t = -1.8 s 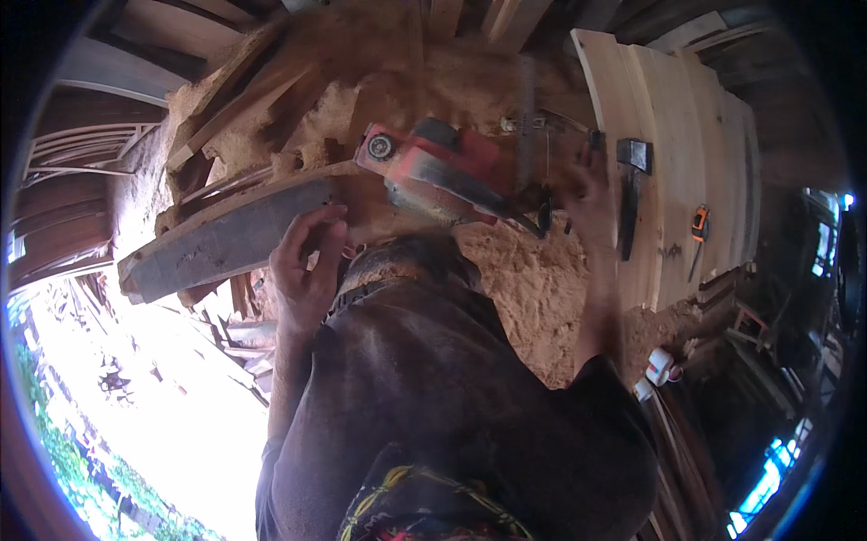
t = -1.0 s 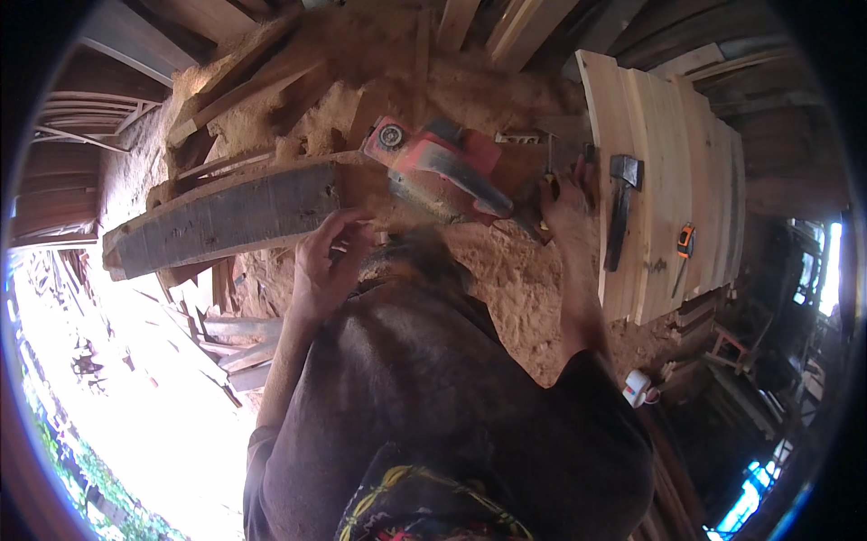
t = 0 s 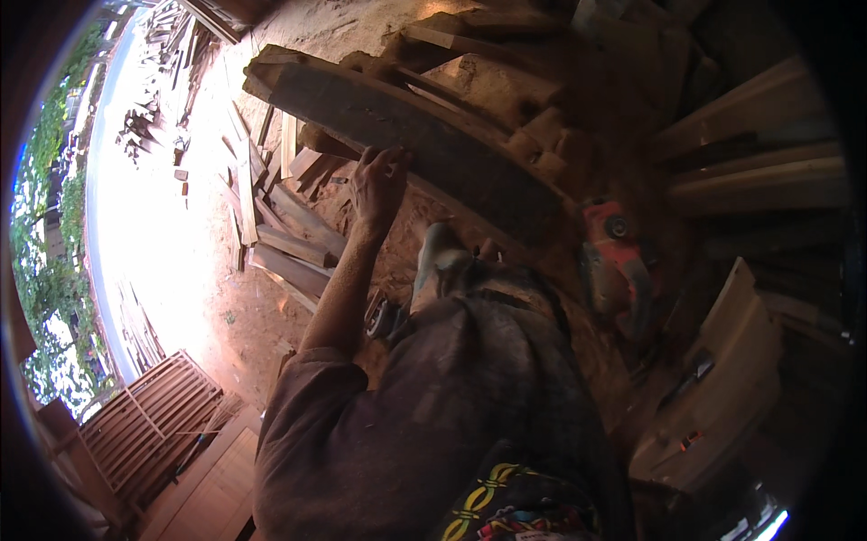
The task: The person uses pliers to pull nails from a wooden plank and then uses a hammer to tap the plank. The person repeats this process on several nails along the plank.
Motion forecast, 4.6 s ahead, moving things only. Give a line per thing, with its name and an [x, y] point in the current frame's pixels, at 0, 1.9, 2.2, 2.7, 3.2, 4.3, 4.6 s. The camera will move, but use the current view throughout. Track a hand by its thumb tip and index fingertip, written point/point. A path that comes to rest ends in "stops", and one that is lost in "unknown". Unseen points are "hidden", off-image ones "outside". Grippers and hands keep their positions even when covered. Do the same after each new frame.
red-handled end-cutting pliers: hidden [466, 105] [452, 104] [436, 103] [418, 97] [430, 114] [409, 129]
left hand: [403, 155]/[400, 149] [494, 124]/[454, 80] [490, 114]/[438, 74] [473, 111]/[437, 87] [465, 95]/[442, 91] [480, 121]/[431, 85] [467, 126]/[403, 94]
right hand: [665, 345]/[678, 333] [512, 99]/[497, 59] [486, 91]/[465, 47] [459, 80]/[441, 45] [412, 5]/[430, 45] [447, 104]/[432, 64] [424, 127]/[396, 84]

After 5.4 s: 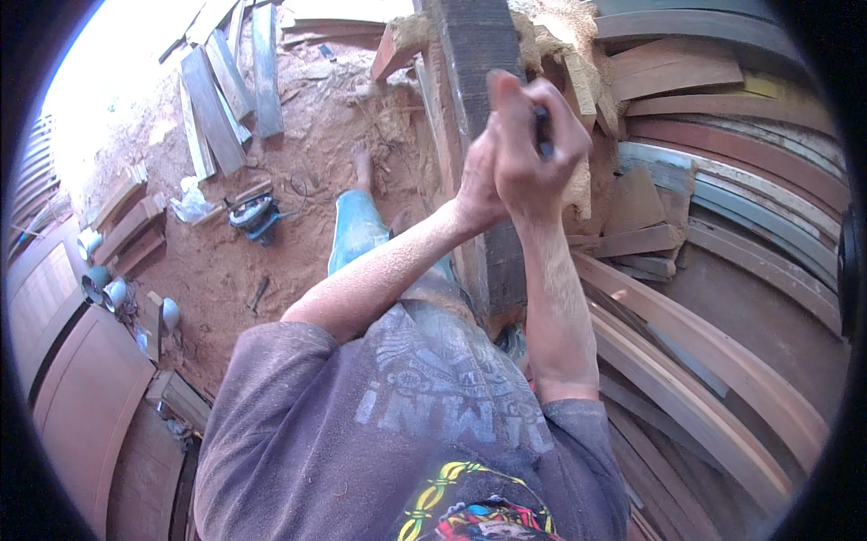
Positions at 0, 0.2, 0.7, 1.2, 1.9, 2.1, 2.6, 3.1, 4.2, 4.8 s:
red-handled end-cutting pliers: [536, 135] [520, 94] [570, 208] [541, 167] [510, 172] [502, 169] [483, 178] [503, 77] [564, 329] [623, 383]
dark weathered wooden plank: [485, 135] [485, 135] [485, 135] [485, 135] [485, 135] [485, 135] [485, 135] [485, 135] [474, 129] [519, 71]
left hand: [540, 153]/[520, 108] [542, 132]/[524, 96] [567, 223]/[579, 182] [526, 153]/[542, 141] [494, 163]/[519, 150] [500, 185]/[512, 165] [505, 161]/[507, 143] [528, 97]/[515, 87] [435, 140]/[520, 135] [520, 132]/[493, 25]
right hand: [495, 81]/[506, 119] [514, 29]/[502, 61] [613, 217]/[592, 189] [595, 167]/[571, 131] [486, 173]/[493, 129] [469, 146]/[481, 157] [433, 157]/[460, 166] [501, 5]/[490, 35] [588, 349]/[580, 328] [631, 434]/[635, 404]

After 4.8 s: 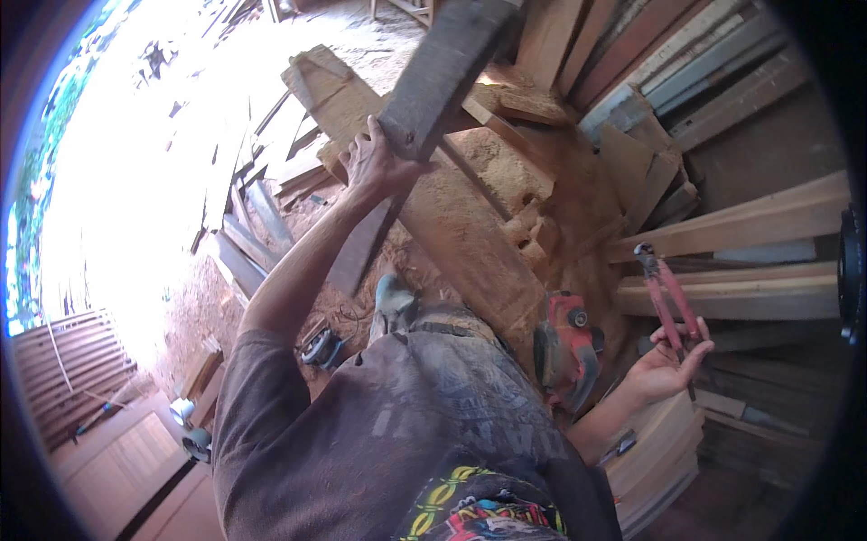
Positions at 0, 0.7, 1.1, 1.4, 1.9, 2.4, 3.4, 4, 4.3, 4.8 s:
red-handled end-cutting pliers: [669, 306] [599, 261] [603, 285] [601, 285] [536, 259] [504, 211] [457, 121] [431, 100] [431, 99] [422, 106]
dark weathered wooden plank: [406, 133] [382, 180] [405, 211] [407, 195] [412, 187] [398, 161] stops
left hand: [432, 171]/[366, 118] [384, 220]/[388, 233] [421, 260]/[419, 268] [422, 224]/[395, 242] [438, 246]/[398, 227] [497, 232]/[501, 184] [482, 125]/[453, 115] [458, 111]/[433, 107] [454, 110]/[428, 108] [443, 113]/[423, 109]
right hand: [713, 349]/[699, 317] [658, 264]/[629, 249] [654, 281]/[627, 271] [652, 280]/[627, 268] [572, 238]/[549, 239] [537, 184]/[524, 187] [484, 61]/[463, 66] [434, 56]/[436, 74] [434, 44]/[431, 67] [420, 53]/[419, 72]

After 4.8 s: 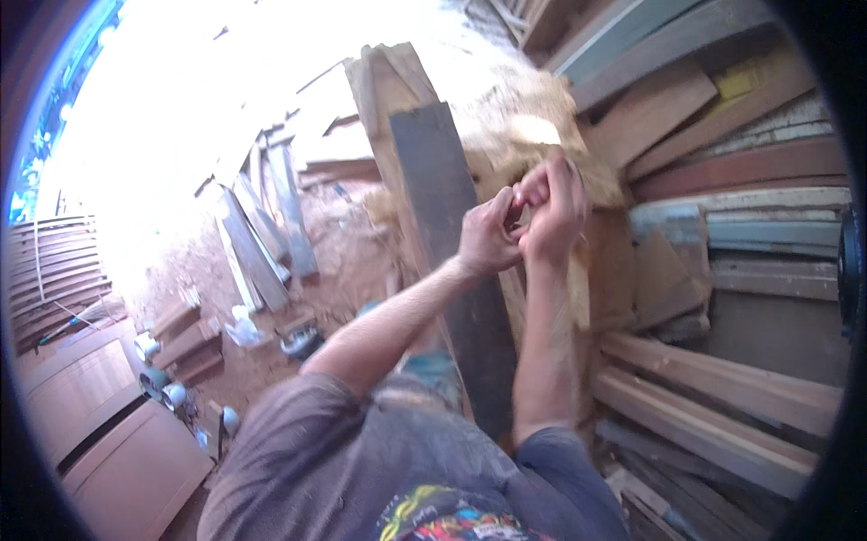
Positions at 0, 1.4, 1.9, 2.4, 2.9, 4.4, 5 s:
red-handled end-cutting pliers: [523, 211] [571, 272] [552, 252] [551, 244] [542, 223] [528, 330] [534, 337]
left hand: [537, 222]/[517, 202] [486, 311]/[486, 265] [515, 339]/[525, 318] [553, 263]/[544, 219] [551, 231]/[539, 211] [521, 349]/[535, 332] [534, 345]/[540, 330]
right hand: [554, 154]/[543, 179] [622, 269]/[609, 247] [618, 248]/[600, 219] [603, 221]/[586, 201] [600, 163]/[579, 185] [538, 351]/[540, 334] [534, 365]/[536, 359]

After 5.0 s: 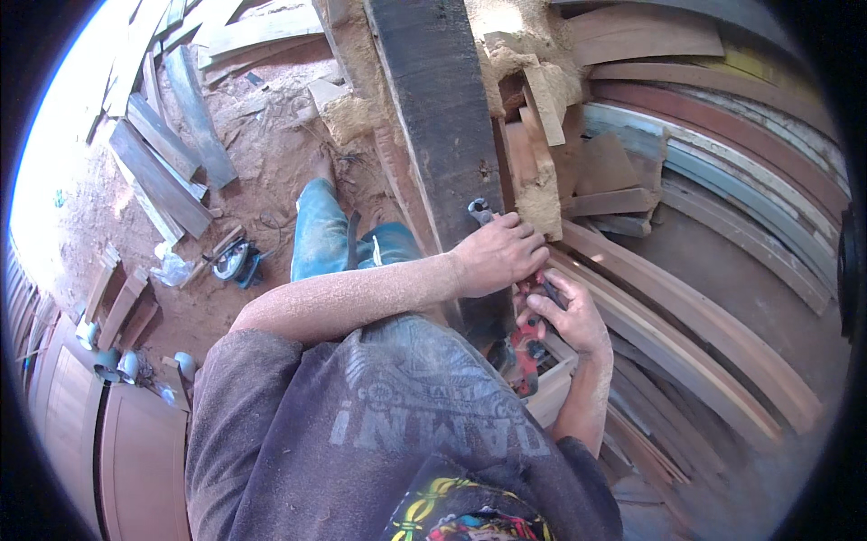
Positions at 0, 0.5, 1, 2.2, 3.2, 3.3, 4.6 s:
red-handled end-cutting pliers: [524, 262] [557, 243] [569, 184] [555, 212] [580, 223] [579, 226] [569, 184]
left hand: [523, 269]/[529, 254] [552, 240]/[553, 223] [558, 187]/[562, 165] [549, 204]/[550, 191] [571, 227]/[593, 175] [570, 233]/[591, 183] [565, 191]/[579, 136]
right hand: [530, 295]/[526, 285] [593, 273]/[585, 228] [602, 208]/[606, 161] [657, 239]/[624, 235] [652, 273]/[666, 192] [650, 283]/[664, 193] [638, 194]/[611, 143]

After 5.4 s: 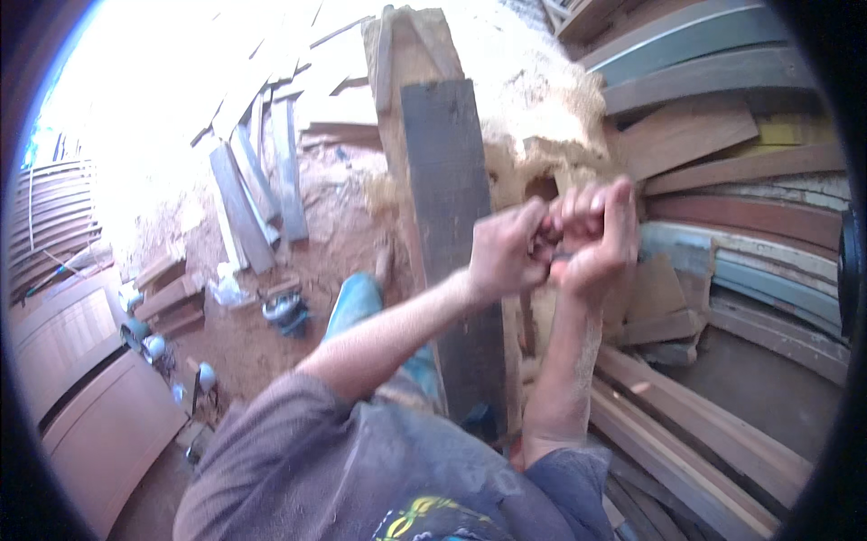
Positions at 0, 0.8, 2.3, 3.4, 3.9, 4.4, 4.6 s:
red-handled end-cutting pliers: [546, 241] [543, 248] [551, 269] [545, 248] [543, 194] [521, 184] [577, 293]
left hand: [544, 246]/[539, 228] [551, 232]/[542, 213] [522, 338]/[538, 311] [566, 278]/[551, 233] [567, 224]/[555, 179] [554, 211]/[541, 164] [573, 299]/[580, 276]
right hand: [620, 178]/[595, 207] [618, 172]/[593, 205] [650, 286]/[642, 233] [617, 215]/[586, 244] [596, 130]/[579, 170] [543, 108]/[527, 130] [633, 279]/[611, 258]

